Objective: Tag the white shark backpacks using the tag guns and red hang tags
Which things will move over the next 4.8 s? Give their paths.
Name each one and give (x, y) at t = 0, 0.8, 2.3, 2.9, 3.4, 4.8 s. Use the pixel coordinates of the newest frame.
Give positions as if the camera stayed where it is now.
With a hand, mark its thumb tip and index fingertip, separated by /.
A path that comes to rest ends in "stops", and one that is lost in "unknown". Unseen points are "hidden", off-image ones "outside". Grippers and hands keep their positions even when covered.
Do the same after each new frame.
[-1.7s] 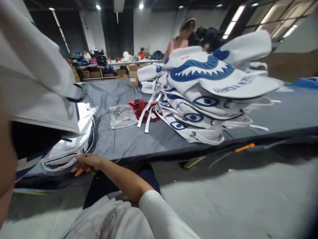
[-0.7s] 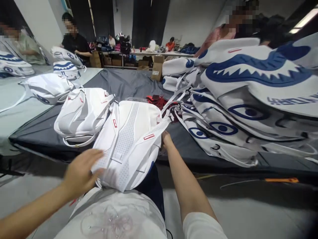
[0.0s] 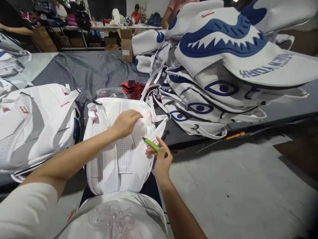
white shark backpack: (122, 146) (114, 133) (111, 127) (113, 125) (115, 140) (131, 155)
green pen-shaped tool: (153, 145) (140, 142) (149, 129) (150, 130) (148, 137) (138, 136)
left hand: (136, 122)/(141, 121) (134, 113)/(127, 108) (135, 131)/(131, 130) (135, 131)/(132, 130) (132, 131)/(131, 126) (123, 132)/(124, 110)
right hand: (159, 142)/(154, 137) (138, 145)/(137, 140) (142, 127)/(140, 134) (142, 129)/(142, 131) (141, 135)/(141, 128) (133, 139)/(131, 134)

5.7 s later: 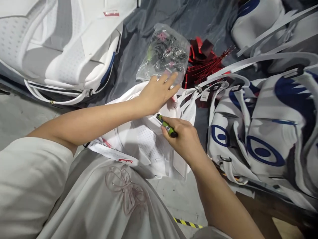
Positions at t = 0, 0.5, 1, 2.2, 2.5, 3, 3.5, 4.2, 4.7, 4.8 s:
white shark backpack: (142, 136) (143, 135) (141, 134) (143, 135) (141, 134) (148, 144) (140, 143) (138, 136) (136, 135) (136, 135)
green pen-shaped tool: (167, 126) (167, 128) (168, 129) (167, 127) (165, 123) (163, 132) (142, 125) (133, 118) (130, 118) (127, 116)
left hand: (162, 106)/(180, 86) (164, 107)/(180, 87) (161, 104)/(178, 86) (162, 103)/(177, 87) (162, 104)/(177, 86) (141, 113)/(173, 85) (119, 104)/(141, 82) (116, 100)/(142, 80) stops
right hand: (164, 127)/(160, 120) (168, 130)/(157, 122) (169, 130)/(157, 122) (163, 125)/(159, 118) (163, 124)/(160, 118) (160, 131)/(158, 123) (139, 124)/(137, 117) (129, 117)/(127, 110) (125, 116)/(122, 108) (125, 116)/(122, 109)

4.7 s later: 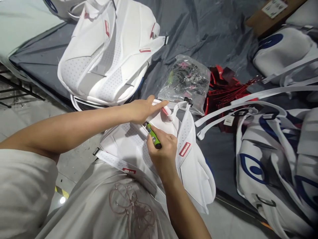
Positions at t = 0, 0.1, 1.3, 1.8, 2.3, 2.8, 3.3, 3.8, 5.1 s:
white shark backpack: (157, 153) (157, 153) (156, 152) (158, 150) (157, 146) (163, 156) (164, 187) (154, 164) (166, 189)
green pen-shaped tool: (154, 135) (151, 134) (154, 132) (175, 122) (193, 113) (210, 104) (238, 174) hidden outside
small black and pink packet: hidden hidden hidden hidden hidden (196, 95) (182, 138) (148, 132) hidden
left hand: (140, 117)/(168, 101) (140, 117)/(168, 101) (140, 115)/(166, 100) (141, 112)/(164, 101) (137, 113)/(164, 102) (149, 117)/(166, 100) (186, 137)/(178, 132) (133, 134)/(137, 121) (150, 135)/(144, 121)
right hand: (150, 133)/(147, 125) (149, 133)/(147, 125) (152, 133)/(148, 128) (188, 107)/(188, 98) (185, 93)/(179, 93) (202, 104)/(194, 98) (204, 151)/(202, 135) (162, 138)/(155, 136) (239, 233)/(235, 221)

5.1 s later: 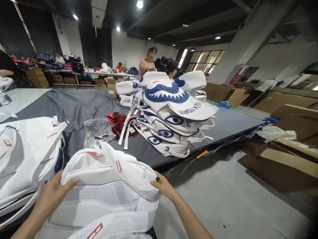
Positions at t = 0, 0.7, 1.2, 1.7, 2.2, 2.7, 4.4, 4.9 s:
white shark backpack: (102, 196) (203, 52) (180, 89) (177, 87) (174, 86) (156, 89) stops
green pen-shaped tool: (158, 179) (214, 103) (196, 125) (197, 125) (187, 129) hidden hidden hidden
bunch of red hang tags: (121, 125) (121, 125) (126, 123) (124, 126) (110, 140) (114, 156) (113, 152) (113, 152)
left hand: (78, 176)/(74, 171) (141, 101)/(140, 93) (122, 126)/(123, 125) (127, 118)/(121, 115) (109, 127)/(111, 130) (117, 140)/(118, 140) unknown
right hand: (155, 177)/(150, 174) (211, 102)/(214, 90) (191, 123)/(192, 117) (190, 123)/(190, 114) (183, 124)/(183, 114) (119, 146)/(118, 142) unknown

